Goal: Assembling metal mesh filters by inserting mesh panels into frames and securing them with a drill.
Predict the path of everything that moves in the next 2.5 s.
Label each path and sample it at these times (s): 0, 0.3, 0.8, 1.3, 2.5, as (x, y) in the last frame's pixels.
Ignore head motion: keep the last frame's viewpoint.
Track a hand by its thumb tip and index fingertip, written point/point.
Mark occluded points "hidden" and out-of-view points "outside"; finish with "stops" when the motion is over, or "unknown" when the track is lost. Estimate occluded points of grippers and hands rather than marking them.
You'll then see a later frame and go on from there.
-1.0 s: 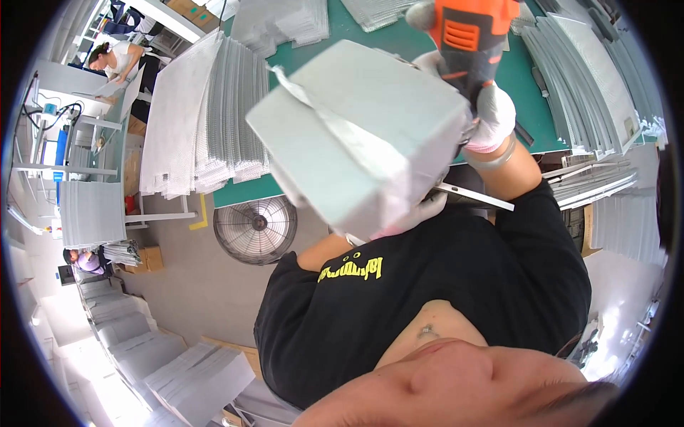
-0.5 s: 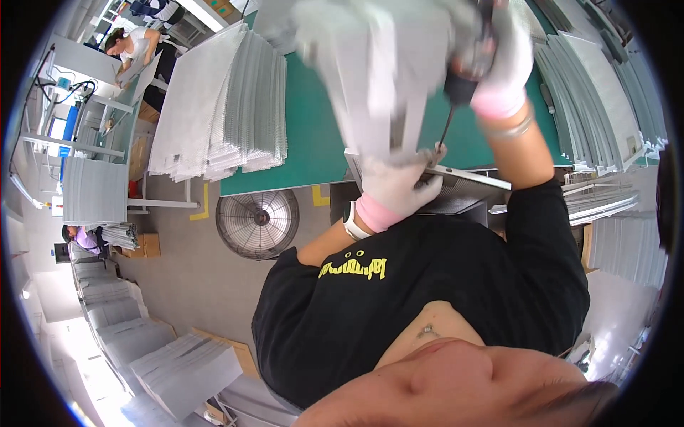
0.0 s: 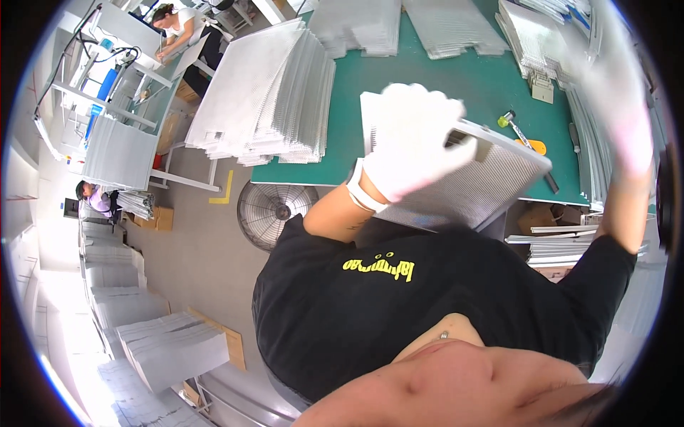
framed metal mesh filter: (465, 176) (512, 155) (624, 138) (622, 123) (622, 123)
notched metal mesh sheet: (240, 85) (240, 85) (240, 85) (240, 85) (418, 139)
left hand: (468, 143)/(453, 123) (377, 126)/(351, 89) (234, 148)/(216, 128) (183, 126)/(180, 120) (409, 161)/(398, 130)

